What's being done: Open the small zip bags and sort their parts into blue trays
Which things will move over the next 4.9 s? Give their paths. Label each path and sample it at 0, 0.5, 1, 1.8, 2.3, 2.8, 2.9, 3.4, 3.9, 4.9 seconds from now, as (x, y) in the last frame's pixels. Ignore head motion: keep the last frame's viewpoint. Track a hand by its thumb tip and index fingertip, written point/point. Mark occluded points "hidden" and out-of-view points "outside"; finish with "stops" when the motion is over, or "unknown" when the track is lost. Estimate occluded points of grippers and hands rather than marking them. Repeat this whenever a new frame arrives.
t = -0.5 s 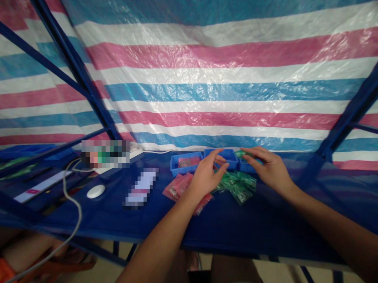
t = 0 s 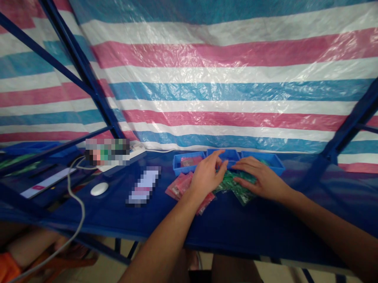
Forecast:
small green zip bag: (252, 158) (261, 162) hidden hidden hidden hidden hidden hidden hidden hidden
left hand: (227, 163)/(227, 153) (227, 161)/(225, 157) (237, 169)/(237, 161) (234, 168)/(235, 161) (238, 173)/(242, 165) (238, 172)/(238, 156) (242, 177)/(241, 160) (234, 166)/(235, 161) (235, 168)/(234, 157) (236, 170)/(235, 161)
right hand: (237, 181)/(231, 170) (227, 192)/(217, 191) (239, 170)/(237, 166) (241, 166)/(238, 170) (242, 164)/(243, 169) (242, 167)/(237, 155) (242, 165)/(239, 155) (240, 167)/(237, 168) (241, 168)/(241, 163) (239, 170)/(238, 167)

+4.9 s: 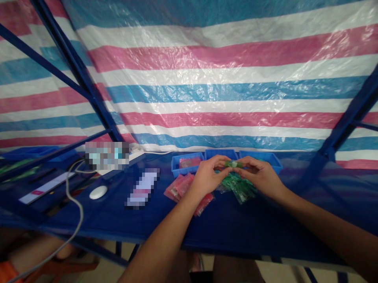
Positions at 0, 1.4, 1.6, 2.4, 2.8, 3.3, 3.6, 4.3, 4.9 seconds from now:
small green zip bag: (232, 164) (230, 163) (229, 166) (228, 159) (232, 164) (255, 147) hidden hidden hidden
left hand: (233, 170)/(232, 162) (231, 168)/(226, 164) (232, 171)/(226, 162) (229, 164)/(231, 164) (229, 172)/(232, 172) (232, 178)/(230, 173) (230, 181)/(231, 175) (223, 179)/(231, 174) (225, 172)/(233, 168)
right hand: (236, 171)/(235, 167) (238, 170)/(238, 163) (236, 171)/(235, 167) (235, 173)/(234, 171) (238, 168)/(237, 161) (262, 150)/(255, 144) (253, 156)/(249, 154) (237, 171)/(235, 175) (236, 172)/(232, 169)

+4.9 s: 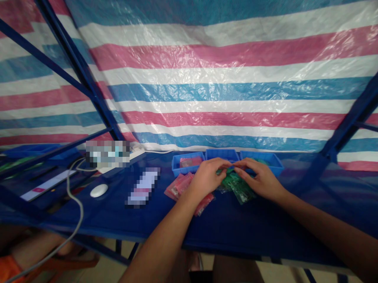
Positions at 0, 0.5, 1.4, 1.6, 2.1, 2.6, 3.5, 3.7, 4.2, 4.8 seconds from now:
small green zip bag: (229, 169) (232, 169) (228, 163) (228, 163) (238, 159) (232, 164) (230, 165) (231, 167) (236, 162) (238, 163)
left hand: (226, 172)/(234, 168) (236, 169)/(237, 163) (233, 168)/(226, 153) (234, 167)/(227, 151) (238, 168)/(232, 161) (230, 169)/(233, 159) (235, 170)/(236, 164) (233, 169)/(236, 165) (238, 174)/(237, 163) (234, 168)/(234, 163)
right hand: (237, 171)/(233, 169) (236, 173)/(234, 167) (240, 172)/(233, 160) (240, 172)/(230, 164) (241, 165)/(243, 163) (238, 169)/(239, 156) (240, 166)/(236, 166) (240, 167)/(239, 159) (240, 166)/(241, 163) (243, 163)/(242, 159)

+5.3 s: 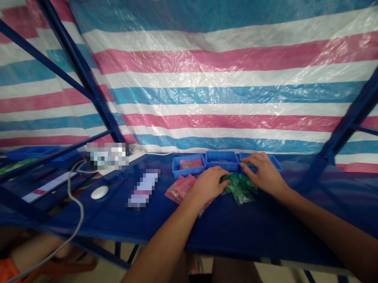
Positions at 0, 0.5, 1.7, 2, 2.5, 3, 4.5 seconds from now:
small green zip bag: hidden (232, 168) (231, 163) (232, 164) (242, 161) (233, 167) (256, 164)
left hand: (230, 182)/(232, 176) (230, 169)/(232, 162) (229, 169)/(230, 157) (230, 169)/(228, 155) (236, 170)/(233, 163) (231, 171)/(233, 156) (219, 182)/(230, 178)
right hand: (243, 165)/(241, 162) (236, 175)/(233, 169) (238, 170)/(238, 159) (237, 171)/(238, 158) (240, 168)/(244, 165) (238, 170)/(239, 164) (235, 178)/(233, 176)

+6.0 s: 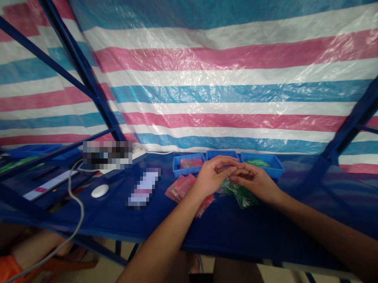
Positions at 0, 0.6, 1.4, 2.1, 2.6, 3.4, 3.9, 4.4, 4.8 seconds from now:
small green zip bag: hidden hidden hidden hidden hidden hidden hidden (222, 164) (225, 177)
left hand: (236, 169)/(237, 165) (234, 173)/(234, 166) (232, 175)/(233, 168) (233, 169)/(233, 165) (231, 167)/(232, 166) (232, 198)/(233, 178) (222, 175)/(227, 170) (216, 163)/(220, 158) (223, 171)/(225, 165)
right hand: (233, 179)/(232, 173) (236, 174)/(236, 166) (235, 176)/(235, 169) (239, 171)/(238, 170) (241, 170)/(234, 169) (236, 172)/(230, 166) (241, 168)/(237, 161) (235, 182)/(233, 176) (235, 181)/(234, 176)

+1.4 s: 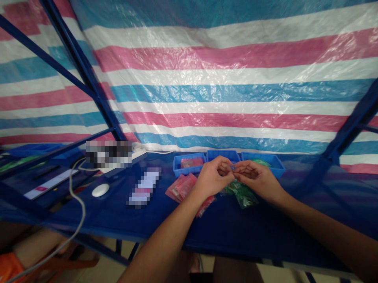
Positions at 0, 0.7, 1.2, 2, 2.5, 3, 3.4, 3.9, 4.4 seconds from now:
small green zip bag: hidden hidden hidden hidden hidden (223, 163) (226, 177) hidden hidden
small clear zip bag: hidden hidden hidden hidden (223, 187) (223, 187) (223, 187) (234, 167) (234, 168)
left hand: (232, 175)/(233, 168) (234, 169)/(234, 165) (231, 167)/(233, 165) (232, 197)/(234, 177) (222, 174)/(228, 170) (217, 162)/(221, 157) (224, 170)/(226, 165) (233, 175)/(237, 166) (236, 172)/(237, 166)
right hand: (236, 176)/(236, 169) (240, 170)/(238, 169) (241, 169)/(234, 169) (236, 172)/(231, 166) (241, 168)/(238, 160) (236, 181)/(233, 175) (236, 180)/(234, 175) (237, 173)/(239, 164) (237, 174)/(239, 167)

